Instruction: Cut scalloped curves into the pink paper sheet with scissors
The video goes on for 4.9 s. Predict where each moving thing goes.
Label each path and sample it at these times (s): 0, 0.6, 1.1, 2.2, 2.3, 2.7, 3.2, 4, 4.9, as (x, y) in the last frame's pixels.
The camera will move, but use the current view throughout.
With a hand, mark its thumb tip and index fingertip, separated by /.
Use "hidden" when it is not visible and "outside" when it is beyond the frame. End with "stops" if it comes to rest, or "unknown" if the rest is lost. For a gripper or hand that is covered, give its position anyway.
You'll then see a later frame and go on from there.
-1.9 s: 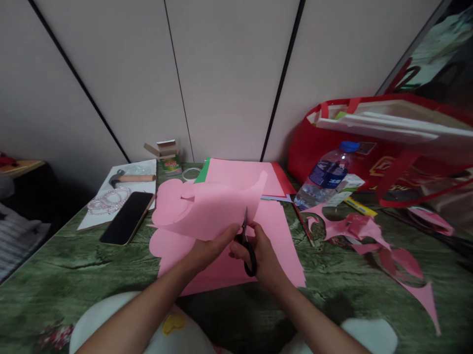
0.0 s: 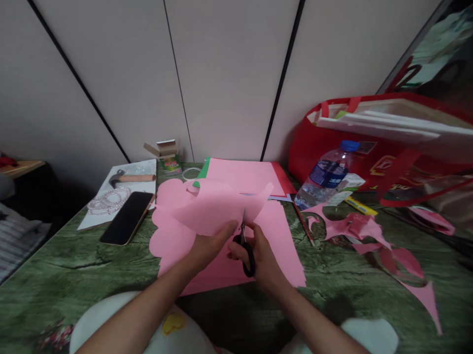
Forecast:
left hand: (234, 222)/(231, 223) (234, 224)/(232, 222) (234, 223)/(233, 224) (230, 223)/(226, 225) (229, 222)/(227, 223) (228, 219)/(226, 218) (234, 223)/(230, 213) stops
right hand: (231, 242)/(239, 224) (229, 244)/(241, 225) (230, 241)/(241, 225) (229, 240)/(240, 224) (230, 241)/(240, 224) (229, 242)/(239, 225) (229, 246)/(245, 232) (231, 244)/(244, 229) (231, 242)/(241, 218)

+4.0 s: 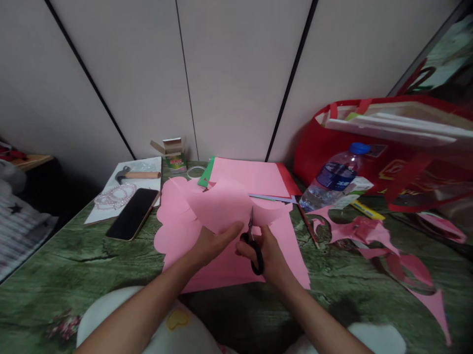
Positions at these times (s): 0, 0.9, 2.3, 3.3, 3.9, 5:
left hand: (240, 222)/(237, 212) (237, 219)/(235, 213) (237, 221)/(235, 221) (236, 219)/(232, 221) (240, 220)/(240, 222) (243, 224)/(242, 220)
right hand: (237, 243)/(249, 228) (237, 240)/(246, 217) (235, 241)/(245, 222) (236, 240)/(244, 217) (234, 243)/(243, 219) (234, 245)/(245, 228)

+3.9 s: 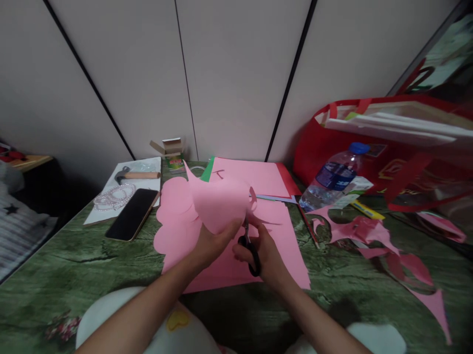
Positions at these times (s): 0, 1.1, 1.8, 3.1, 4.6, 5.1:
pink paper sheet with curved edges: (220, 204) (224, 207) (225, 206) (227, 200) (232, 204) (231, 203)
left hand: (240, 221)/(240, 222) (242, 224)/(242, 221) (243, 225)/(243, 233) (238, 222)/(236, 227) (244, 226)/(246, 229) (244, 226)/(243, 240)
right hand: (234, 243)/(243, 219) (234, 245)/(245, 228) (235, 245)/(243, 224) (236, 242)/(244, 238) (234, 245)/(246, 233) (235, 244)/(245, 232)

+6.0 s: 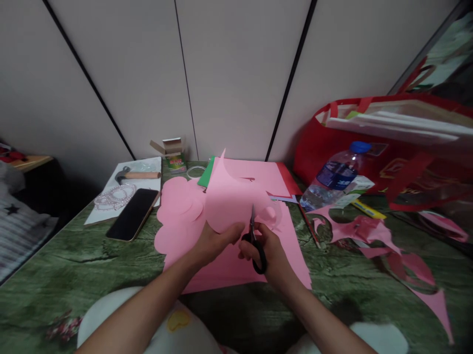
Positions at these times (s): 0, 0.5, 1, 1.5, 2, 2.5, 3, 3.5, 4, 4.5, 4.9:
left hand: (240, 226)/(237, 234) (239, 224)/(234, 237) (242, 222)/(238, 236) (245, 227)/(245, 237) (245, 226)/(245, 240) (244, 226)/(242, 235) (242, 226)/(237, 237) (239, 222)/(235, 234) (244, 223)/(241, 219) (245, 223)/(241, 220) (244, 224)/(241, 226)
right hand: (237, 241)/(245, 231) (238, 240)/(246, 232) (241, 236)/(245, 234) (236, 242)/(247, 232) (237, 241)/(246, 232) (238, 240)/(247, 231) (238, 239)/(247, 231) (237, 240)/(245, 232) (236, 243)/(247, 247) (237, 242)/(244, 239) (238, 241)/(244, 234)

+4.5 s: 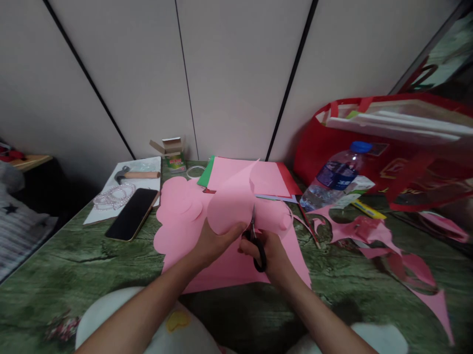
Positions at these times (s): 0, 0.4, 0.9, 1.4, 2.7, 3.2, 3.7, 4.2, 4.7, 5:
left hand: (244, 223)/(241, 220) (243, 224)/(240, 226) (241, 222)/(237, 228) (238, 220)/(236, 221) (236, 217)/(229, 231) (241, 224)/(238, 214) (241, 224)/(237, 229) (240, 224)/(239, 232) (240, 225)/(238, 224) (241, 225)/(238, 227)

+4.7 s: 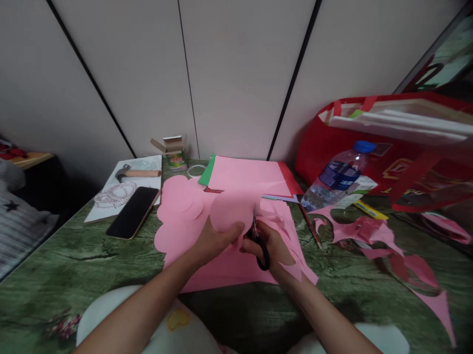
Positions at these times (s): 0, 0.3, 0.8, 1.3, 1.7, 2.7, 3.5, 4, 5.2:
left hand: (241, 224)/(240, 223) (242, 224)/(239, 227) (240, 222)/(236, 229) (236, 217)/(231, 229) (236, 217)/(231, 228) (246, 224)/(242, 215) (244, 222)/(241, 221) (243, 220)/(237, 222) (235, 212)/(233, 214)

